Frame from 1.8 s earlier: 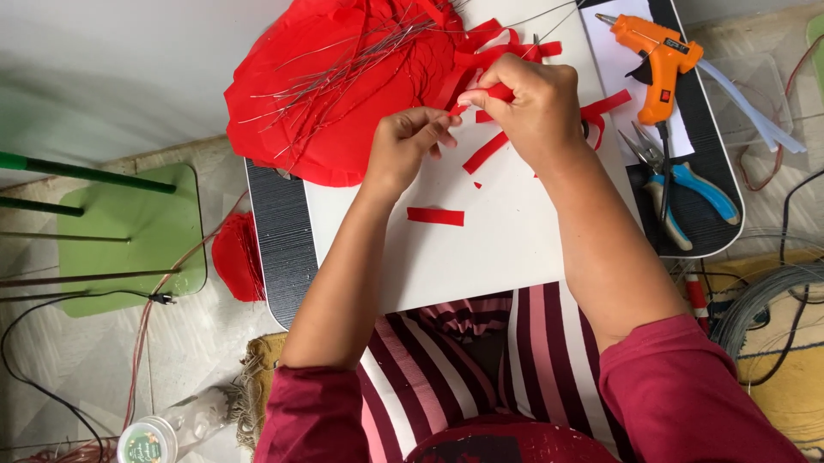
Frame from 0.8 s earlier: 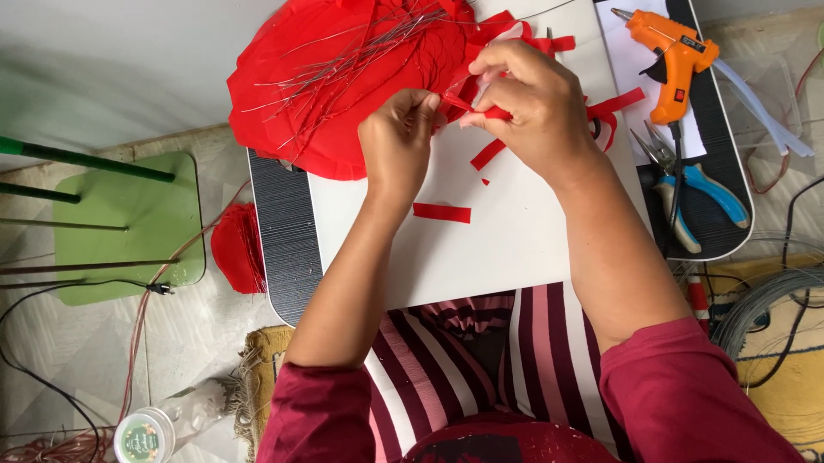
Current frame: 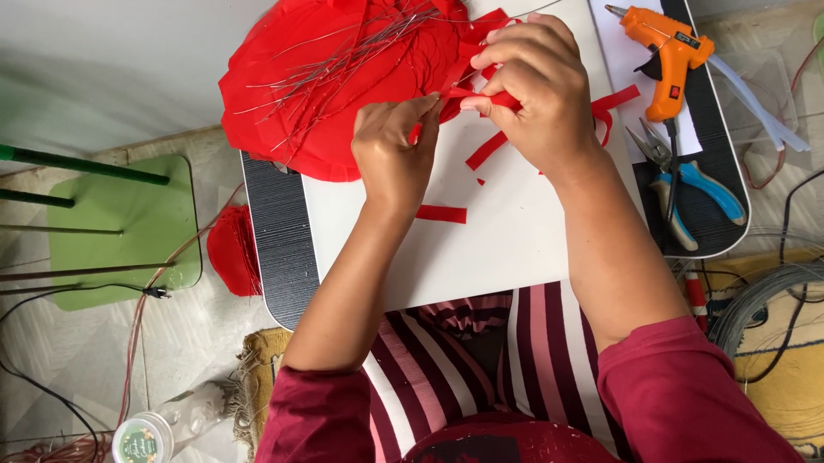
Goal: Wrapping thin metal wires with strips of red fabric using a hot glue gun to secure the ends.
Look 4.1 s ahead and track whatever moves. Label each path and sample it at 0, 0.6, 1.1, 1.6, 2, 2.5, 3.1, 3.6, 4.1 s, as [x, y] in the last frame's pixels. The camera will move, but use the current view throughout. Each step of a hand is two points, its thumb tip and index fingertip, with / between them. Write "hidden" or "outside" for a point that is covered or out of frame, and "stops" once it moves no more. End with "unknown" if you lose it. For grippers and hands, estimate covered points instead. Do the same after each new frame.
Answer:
thin metal wire with red-wrapped end: [466, 76] [471, 78] [504, 83] [499, 84] [500, 84] [499, 83] [494, 84] [473, 69] [460, 60]
long red fabric strip: [497, 99] [502, 96] [510, 90] [502, 97] [502, 98] [492, 103] [503, 95] [493, 97] [493, 79]
left hand: [436, 103]/[432, 99] [435, 102]/[436, 112] [468, 122]/[454, 112] [450, 120]/[449, 117] [448, 109]/[452, 103] [451, 124]/[450, 115] [462, 126]/[470, 113] [451, 113]/[435, 76] [435, 104]/[439, 85]
right hand: [452, 90]/[494, 96] [454, 93]/[498, 91] [463, 94]/[508, 90] [454, 96]/[502, 102] [454, 95]/[500, 102] [443, 97]/[491, 105] [455, 90]/[499, 102] [483, 70]/[484, 89] [519, 87]/[481, 53]

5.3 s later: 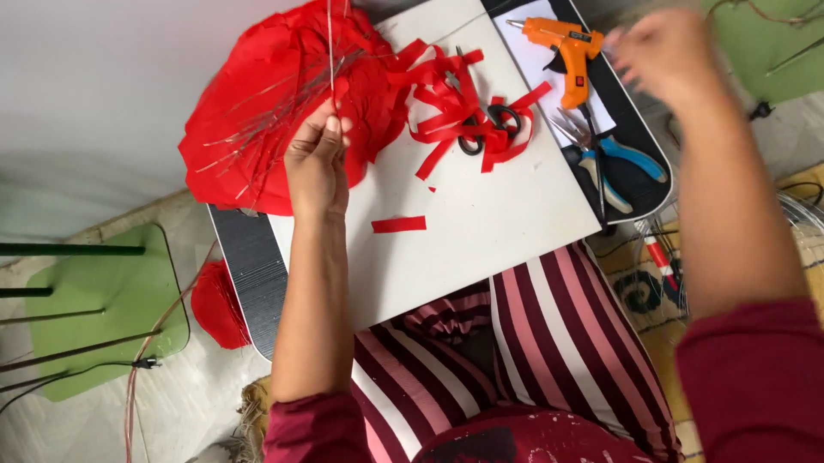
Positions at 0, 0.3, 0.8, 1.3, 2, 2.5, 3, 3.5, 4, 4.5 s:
orange hot glue gun with glue stick: [568, 48] [568, 51] [714, 11] [486, 149] [476, 166] stops
thin metal wire with red-wrapped end: [331, 58] [328, 57] [352, 51] [377, 58] [399, 71] [402, 74] [409, 75] stops
long red fabric strip: [373, 109] [378, 107] [387, 104] [396, 100] [411, 107] stops
left hand: [335, 124]/[332, 106] [335, 125]/[332, 106] [355, 123]/[345, 107] [378, 135]/[374, 124] [388, 140]/[388, 132] [390, 143]/[391, 134] stops
right hand: [613, 43]/[614, 57] [554, 79]/[599, 88] [650, 96]/[645, 91] [456, 194]/[449, 165] [456, 198]/[451, 198] [455, 199]/[455, 202] [456, 195]/[459, 204] [453, 196]/[458, 210] [456, 195]/[452, 197] [456, 196]/[458, 211]

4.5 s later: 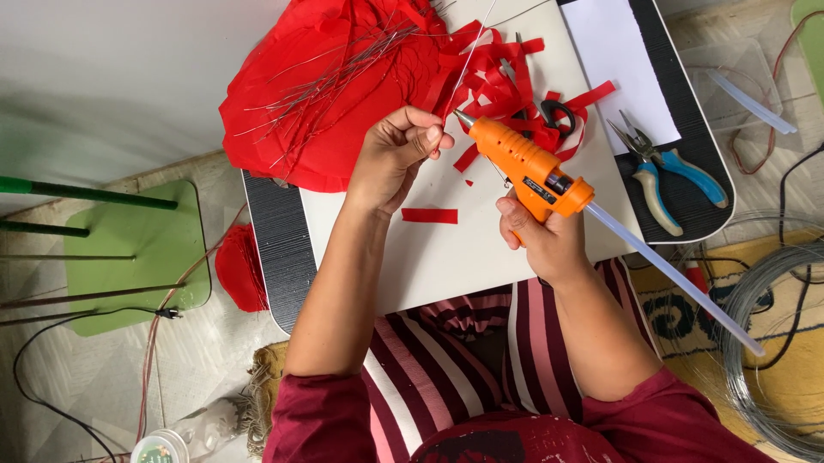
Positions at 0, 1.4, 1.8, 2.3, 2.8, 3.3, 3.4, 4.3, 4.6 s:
orange hot glue gun with glue stick: [532, 170] [532, 165] [565, 135] [519, 36] [503, 19] [496, 34] [497, 36] [490, 51] [483, 59]
thin metal wire with red-wrapped end: [465, 64] [466, 65] [409, 46] [370, 56] [381, 53] hidden hidden hidden hidden
long red fabric strip: [470, 95] [471, 93] [448, 99] hidden hidden hidden hidden hidden hidden
left hand: [440, 131]/[442, 123] [440, 131]/[442, 123] [419, 113]/[422, 96] [351, 112]/[358, 98] [431, 120]/[452, 124] [453, 134]/[472, 135] [456, 136]/[473, 139] [448, 138]/[445, 113] [444, 146]/[446, 81]
right hand: [500, 195]/[500, 212] [492, 196]/[490, 178] [525, 175]/[526, 165] [516, 92]/[566, 59] [522, 63]/[556, 25] [510, 78]/[548, 57] [512, 79]/[549, 58] [510, 84]/[545, 61] [505, 90]/[539, 66]

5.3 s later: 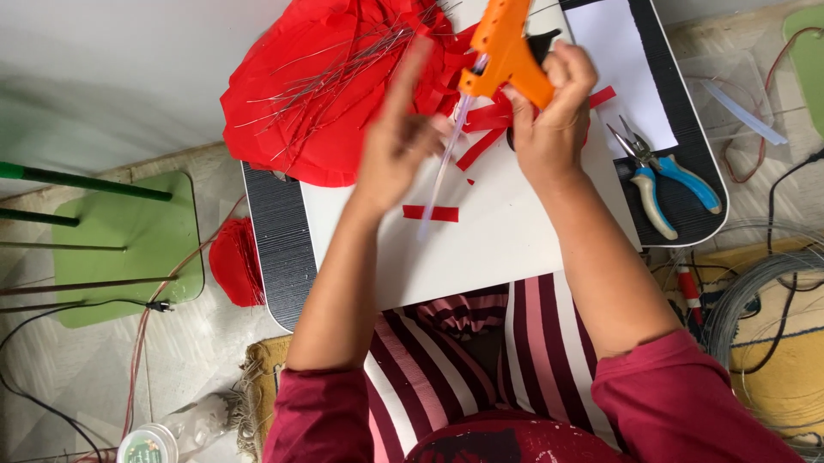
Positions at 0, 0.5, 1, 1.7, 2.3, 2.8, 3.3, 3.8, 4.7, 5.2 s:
orange hot glue gun with glue stick: [502, 49] [586, 30] [600, 32] [490, 106] [492, 104] [490, 105] [491, 104] [498, 97] stops
thin metal wire with red-wrapped end: hidden [376, 60] [409, 52] [400, 41] [404, 44] [406, 46] [409, 46] [417, 48] stops
left hand: [440, 119]/[416, 48] [368, 103]/[364, 103] [381, 102]/[381, 97] [398, 93]/[397, 81] [403, 94]/[399, 80] [405, 95]/[400, 80] [404, 95]/[401, 84] [411, 98]/[407, 86] stops
right hand: [514, 83]/[559, 51] [551, 64]/[615, 28] [545, 81]/[602, 37] [490, 144]/[472, 128] [476, 140]/[481, 140] [476, 137]/[483, 139] [478, 138]/[481, 141] [483, 134]/[487, 134] stops

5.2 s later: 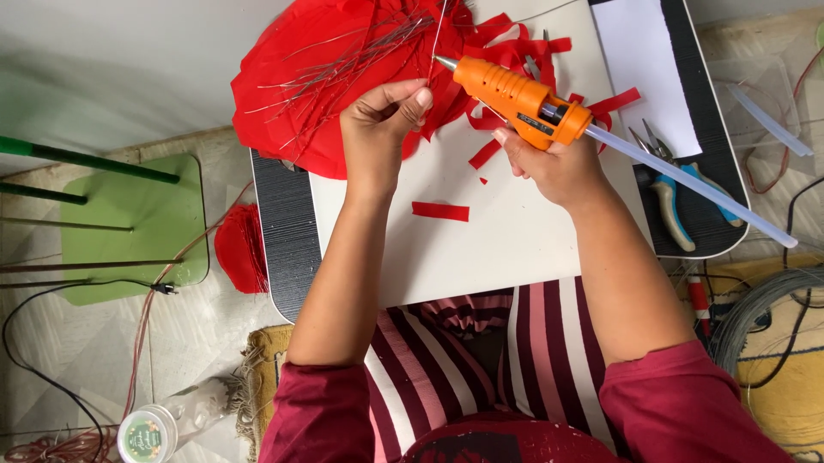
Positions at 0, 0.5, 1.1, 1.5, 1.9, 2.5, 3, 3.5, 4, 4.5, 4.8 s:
orange hot glue gun with glue stick: [523, 102] [523, 105] [753, 20] [709, 30] [683, 51] [665, 67] stops
thin metal wire with red-wrapped end: [436, 39] [437, 37] [457, 24] [453, 5] [456, 15] [475, 23] [486, 46] [497, 66] [507, 87] stops
long red fabric strip: hidden hidden [466, 88] [464, 78] [467, 86] [483, 86] [498, 99] [491, 107] [492, 111] [501, 123] [506, 123]
left hand: [427, 96]/[423, 85] [426, 95]/[421, 83] [432, 100]/[426, 86] [426, 96]/[420, 85] [429, 99]/[423, 89] [445, 116]/[447, 99] [449, 122]/[452, 109] [462, 123]/[460, 114] [464, 134]/[459, 128] stops
right hand: [499, 135]/[508, 140] [500, 137]/[503, 135] [695, 49]/[705, 23] [687, 29]/[684, 41] [681, 50]/[687, 100] [646, 52]/[661, 32] [498, 108]/[506, 82] [493, 99]/[516, 109] [493, 84]/[514, 103] [495, 94]/[515, 99] [491, 104]/[508, 99]

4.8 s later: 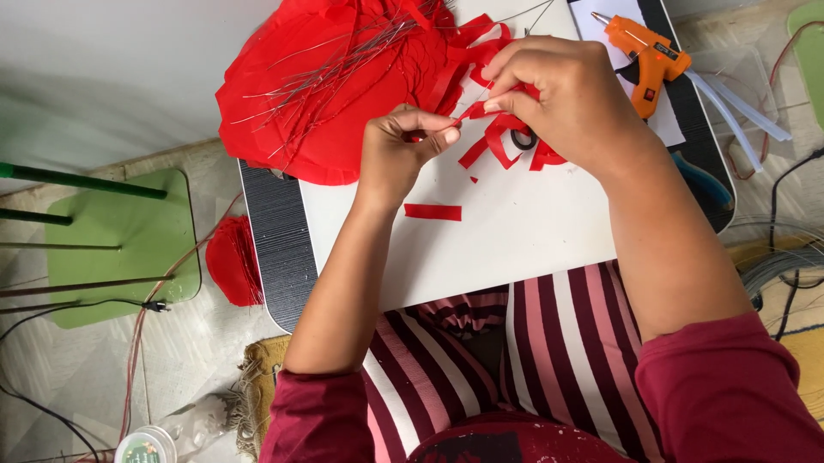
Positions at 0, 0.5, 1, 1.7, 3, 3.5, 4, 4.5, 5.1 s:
thin metal wire with red-wrapped end: [497, 77] [491, 85] [487, 85] [493, 90] [485, 89] [488, 90] [495, 98] stops
long red fabric strip: [496, 118] [492, 120] [488, 122] [487, 127] [494, 131] [497, 132] [501, 139] [503, 130] [519, 107]
left hand: [458, 133]/[454, 122] [452, 122]/[450, 114] [454, 128]/[480, 129] [465, 136]/[461, 128] [463, 136]/[467, 123] [460, 132]/[463, 108] [462, 144]/[473, 117] [461, 144]/[473, 119] [466, 140]/[482, 110]
right hand: [481, 100]/[497, 94] [477, 90]/[493, 89] [470, 93]/[487, 93] [481, 95]/[494, 97] [494, 75]/[480, 92] [482, 93]/[480, 106] [481, 104]/[487, 92] [514, 86]/[506, 64] [487, 110]/[492, 103]

